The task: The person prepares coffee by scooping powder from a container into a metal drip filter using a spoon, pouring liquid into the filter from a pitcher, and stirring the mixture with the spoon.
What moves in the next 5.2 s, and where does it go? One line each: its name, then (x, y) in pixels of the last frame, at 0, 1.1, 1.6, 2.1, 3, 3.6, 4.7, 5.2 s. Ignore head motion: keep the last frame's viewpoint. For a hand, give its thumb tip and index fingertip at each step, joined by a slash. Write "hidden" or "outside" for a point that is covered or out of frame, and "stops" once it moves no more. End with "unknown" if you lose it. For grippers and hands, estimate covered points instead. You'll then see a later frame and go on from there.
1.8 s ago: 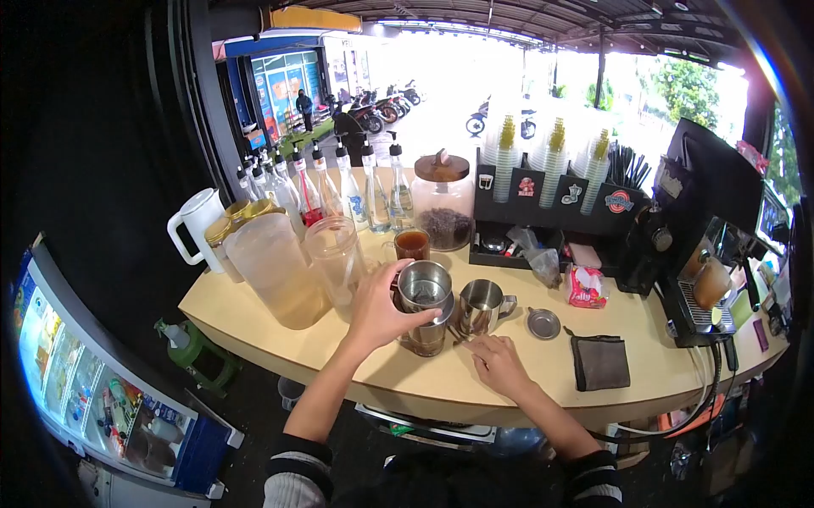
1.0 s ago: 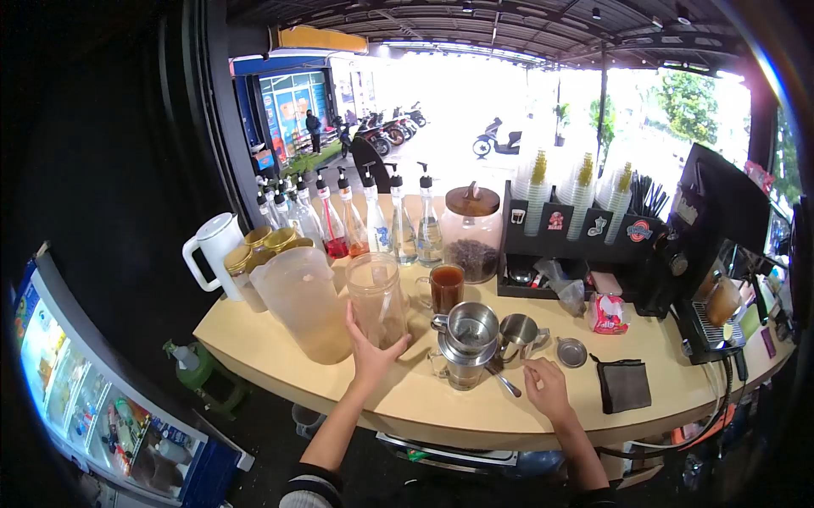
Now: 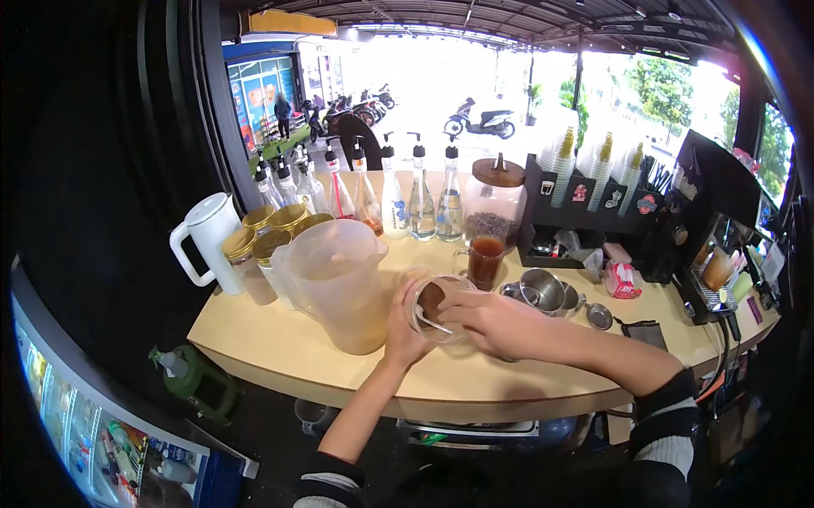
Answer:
clear plastic powder container: (439, 306) (433, 316) (434, 317) (431, 314) (436, 310) (442, 293) (419, 284) (418, 284)
white plastic spoon: (432, 324) hidden hidden hidden hidden (453, 293) (584, 275) (577, 276)
right hand: (464, 331)/(444, 322) (438, 341)/(425, 316) (427, 328)/(416, 310) (431, 338)/(422, 318) (440, 335)/(438, 326) (471, 293)/(457, 284) (606, 285)/(602, 272) (599, 287)/(594, 273)

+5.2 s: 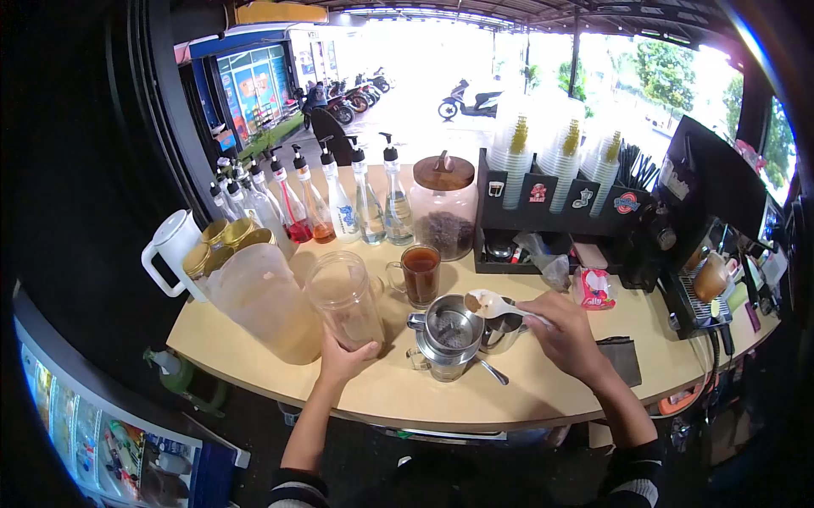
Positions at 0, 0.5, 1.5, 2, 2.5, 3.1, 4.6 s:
white plastic spoon: (501, 307) (484, 300) (499, 309) (490, 322) (494, 311) (489, 312) hidden
right hand: (527, 322)/(521, 306) (512, 316)/(504, 302) (527, 331)/(518, 311) (520, 348)/(510, 327) (518, 340)/(509, 317) (516, 338)/(506, 316) (453, 250)/(450, 236)

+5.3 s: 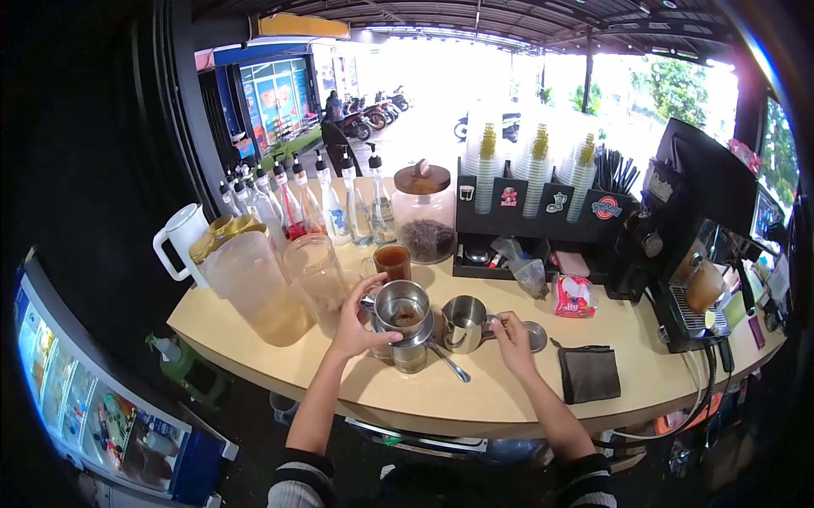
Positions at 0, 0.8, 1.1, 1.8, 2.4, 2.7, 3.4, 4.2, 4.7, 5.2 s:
small steel pitcher: (464, 323) (481, 321) (474, 286) (430, 268) (426, 271) (427, 269) (435, 259) (430, 249) (452, 252) (477, 326)
left hand: (401, 338)/(379, 274) (406, 344)/(396, 302) stops
right hand: (492, 320)/(491, 324) (503, 305)/(509, 313) (509, 266)/(517, 271) (463, 249)/(478, 246) (455, 254)/(469, 247) (451, 252)/(468, 246) (458, 242)/(475, 236) (455, 228)/(474, 221) (480, 232)/(497, 232) (502, 315)/(511, 322)

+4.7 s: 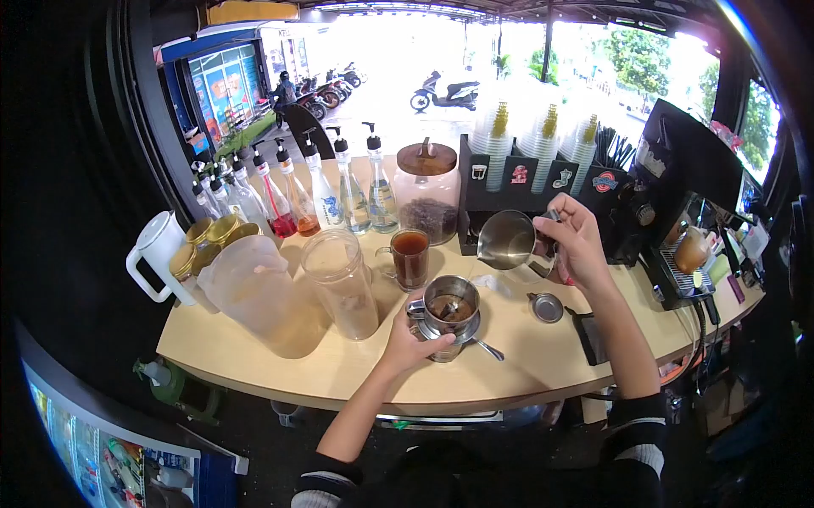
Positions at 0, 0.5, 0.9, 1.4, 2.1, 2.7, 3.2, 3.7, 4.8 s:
small steel pitcher: (510, 241) (507, 306) (505, 303) (502, 321) stops
metal spoon: (488, 347) (488, 347) (488, 347) (487, 337) (466, 292) (460, 299) (455, 305) stops
left hand: (454, 339)/(434, 289) (454, 339)/(435, 290) (453, 338)/(435, 291) (454, 338)/(436, 291) (454, 338)/(437, 290) (455, 339)/(437, 289) (456, 340)/(435, 289) (448, 339)/(433, 287) (459, 335)/(442, 271)
right hand: (536, 220)/(552, 220) (529, 292)/(538, 297) (535, 298)/(540, 292) (495, 351)/(495, 348) (486, 311)/(480, 302) (452, 304)/(450, 294) (479, 306)/(469, 295) (477, 298)/(467, 292) (485, 315)/(476, 308)

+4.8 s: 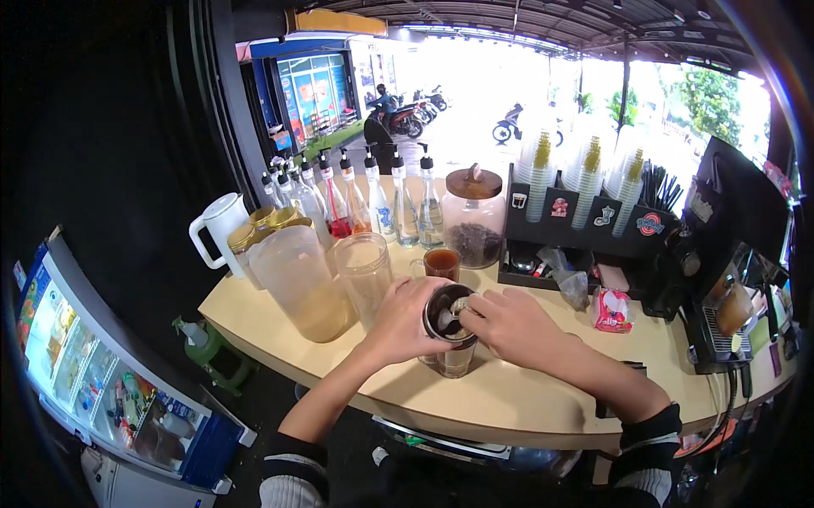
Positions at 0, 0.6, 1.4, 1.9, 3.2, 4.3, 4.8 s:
left hand: (455, 346)/(450, 282) (448, 344)/(460, 287) (446, 346)/(464, 287) (448, 345)/(466, 288) (460, 339)/(460, 283) (471, 341)/(454, 281) (460, 349)/(450, 270)
right hand: (481, 331)/(472, 322) (491, 328)/(488, 322) (489, 337)/(478, 324) (489, 333)/(488, 328) (484, 333)/(480, 326) (488, 328)/(483, 323) (483, 328)/(474, 317)

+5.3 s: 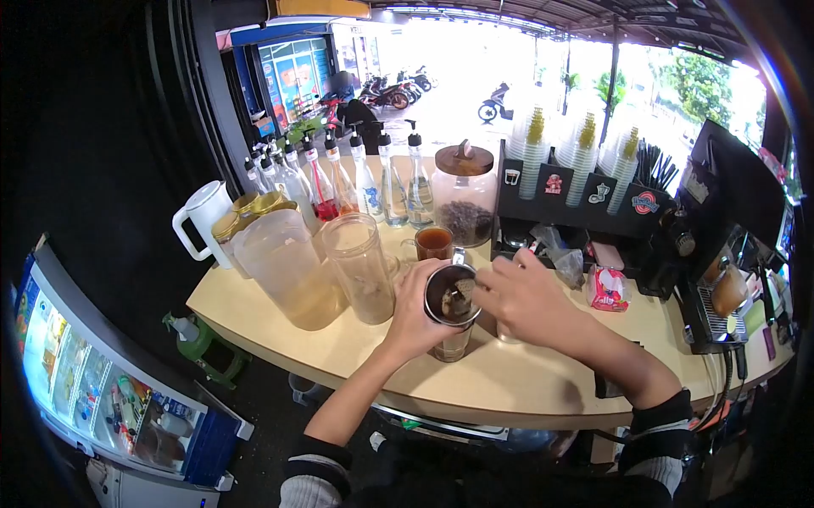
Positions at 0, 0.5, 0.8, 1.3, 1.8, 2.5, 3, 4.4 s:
metal spoon: (464, 292) (456, 294) (455, 288) (463, 302) (461, 287) (461, 296) (464, 295) (426, 260)
left hand: (465, 321)/(448, 265) (463, 324)/(444, 260) (465, 325)/(446, 263) (461, 323)/(443, 263) (455, 322)/(451, 256) (459, 316)/(437, 258) (460, 323)/(440, 261) (437, 270)/(433, 267)
right hand: (490, 306)/(484, 299) (483, 307)/(479, 299) (485, 299)/(478, 286) (491, 304)/(489, 294) (487, 303)/(483, 293) (488, 309)/(479, 297) (493, 304)/(482, 289) (551, 299)/(550, 295)

